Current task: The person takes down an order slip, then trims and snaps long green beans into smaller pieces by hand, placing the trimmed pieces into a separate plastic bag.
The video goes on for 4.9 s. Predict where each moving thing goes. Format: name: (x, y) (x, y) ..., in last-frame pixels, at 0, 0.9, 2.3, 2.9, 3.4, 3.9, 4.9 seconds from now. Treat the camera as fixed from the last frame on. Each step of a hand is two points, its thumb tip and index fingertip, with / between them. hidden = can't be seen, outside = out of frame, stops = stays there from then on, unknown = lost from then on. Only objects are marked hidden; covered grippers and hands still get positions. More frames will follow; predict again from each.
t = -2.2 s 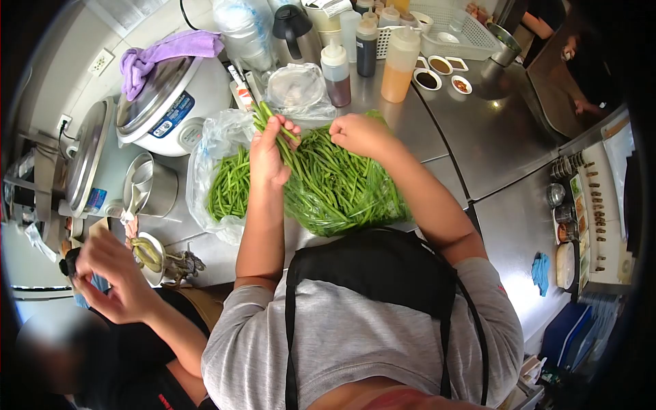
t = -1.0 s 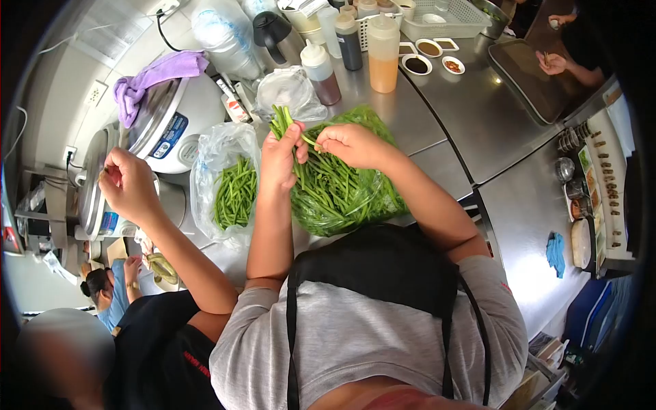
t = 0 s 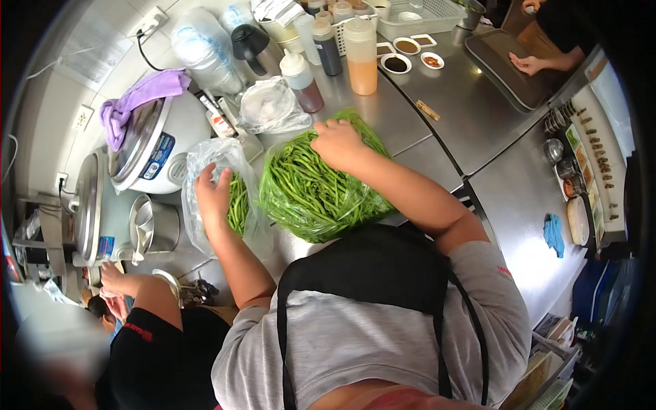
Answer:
long green bean: hidden (276, 136) hidden (304, 141) (273, 137) (223, 154) hidden
left hand: (228, 170)/(214, 165) (282, 139)/(289, 138) (284, 152)/(283, 142) (303, 149)/(305, 153) (279, 144)/(280, 144) (229, 158)/(232, 156) (430, 101)/(420, 99)
right hand: (326, 149)/(324, 148) (319, 132)/(317, 130) (292, 141)/(291, 138) (309, 127)/(308, 124) (305, 149)/(305, 157) (299, 138)/(306, 142) (312, 148)/(308, 131)

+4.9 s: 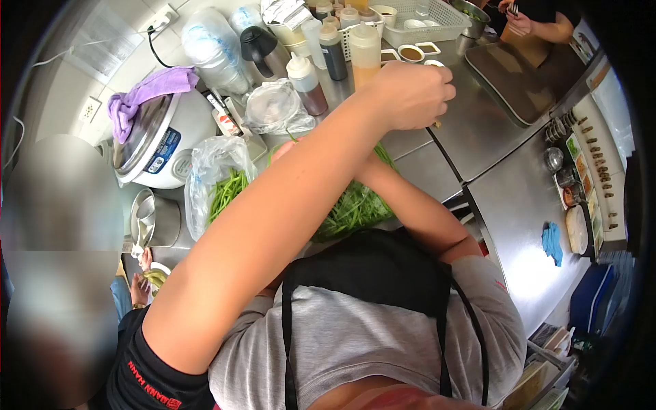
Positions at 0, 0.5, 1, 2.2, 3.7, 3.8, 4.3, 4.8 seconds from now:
left hand: (429, 105)/(420, 103) (476, 79)/(471, 72) (464, 34)/(465, 31) (304, 9)/outside (282, 143)/(292, 140) (292, 147)/(300, 143) (296, 150)/(304, 147) (272, 140)/(280, 136)
right hand: (315, 148)/(312, 132) (329, 147)/(323, 127) (329, 150)/(333, 154) (341, 158)/(346, 153) (316, 160)/(310, 164) (318, 154)/(311, 158) (318, 147)/(318, 146) (319, 141)/(316, 143)

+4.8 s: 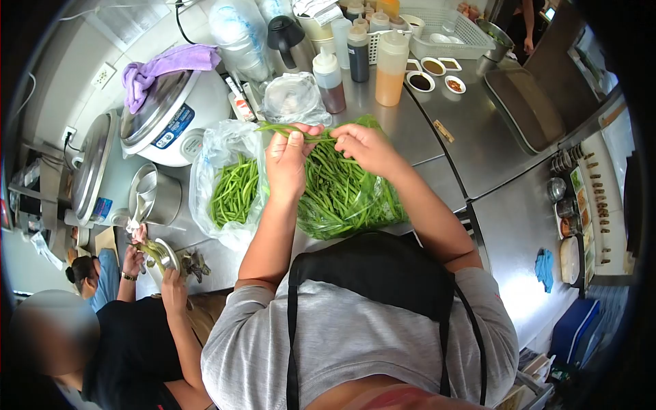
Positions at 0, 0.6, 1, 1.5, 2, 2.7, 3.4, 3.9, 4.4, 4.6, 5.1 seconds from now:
small bunch of green beans: (297, 133) (321, 137) (335, 159) (335, 173) (309, 179) hidden hidden hidden hidden hidden hidden
left hand: (296, 130)/(304, 127) (322, 146)/(329, 155) (329, 165)/(334, 179) (327, 181)/(329, 197) (299, 187)/(297, 186) (250, 176)/(251, 176) (241, 189)/(240, 182) (243, 188)/(241, 184) (242, 188)/(240, 183) (241, 188)/(240, 183) (247, 187)/(245, 185)
right hand: (340, 138)/(336, 140) (344, 124)/(336, 129) (335, 136)/(337, 134) (337, 149)/(329, 152) (317, 173)/(320, 173) (327, 154)/(330, 159) (324, 165)/(328, 167) (323, 165)/(326, 167) (321, 165)/(325, 168) (324, 165)/(328, 167) (325, 165)/(331, 166)

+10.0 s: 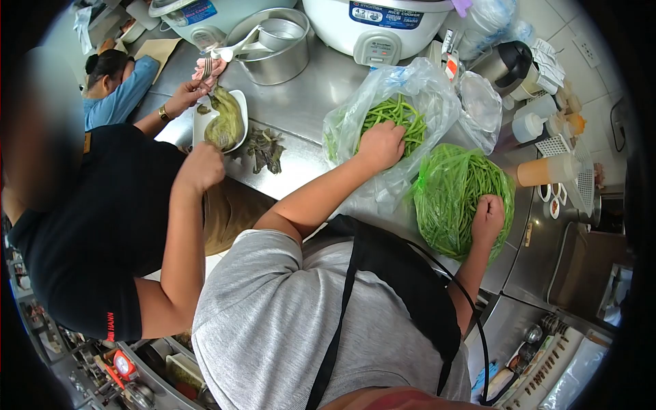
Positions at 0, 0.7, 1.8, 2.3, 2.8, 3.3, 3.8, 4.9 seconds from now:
wooden clothespin: (528, 235) (528, 235) (528, 235) (528, 235) (528, 235) (528, 235) (530, 236) (522, 399)
right hand: (485, 199)/(484, 201) (485, 198)/(484, 200) (485, 199)/(484, 201) (486, 200)/(484, 201) (487, 202)/(487, 203) (529, 213)/(532, 206) (532, 248)/(528, 248) (521, 402)/(521, 402)

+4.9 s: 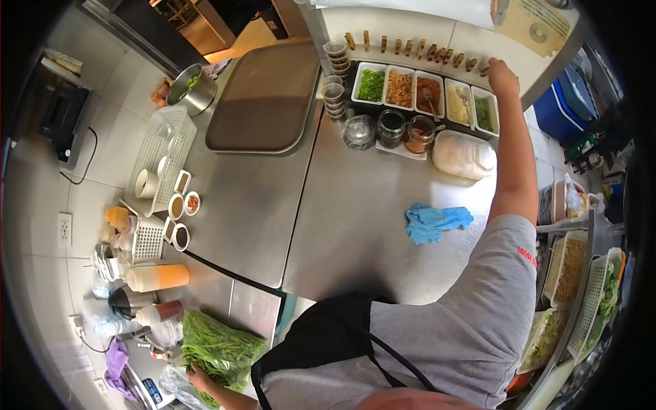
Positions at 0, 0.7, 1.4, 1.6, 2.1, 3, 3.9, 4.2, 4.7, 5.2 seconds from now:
left hand: (191, 361)/(186, 367) (193, 365)/(188, 369) (195, 382)/(184, 378) (196, 381)/(184, 378) (198, 382)/(187, 379) (199, 380)/(191, 376) (194, 387)/(189, 381) (189, 380)/(190, 378) (190, 381)/(191, 380) (193, 377)/(194, 376)
right hand: (493, 68)/(492, 64) (294, 175)/(290, 166) (203, 372)/(201, 366) (204, 371)/(203, 365) (191, 368)/(194, 364) (204, 370)/(203, 365) (207, 383)/(207, 380) (211, 384)/(211, 382) (187, 368)/(189, 370) (187, 373)/(183, 371)

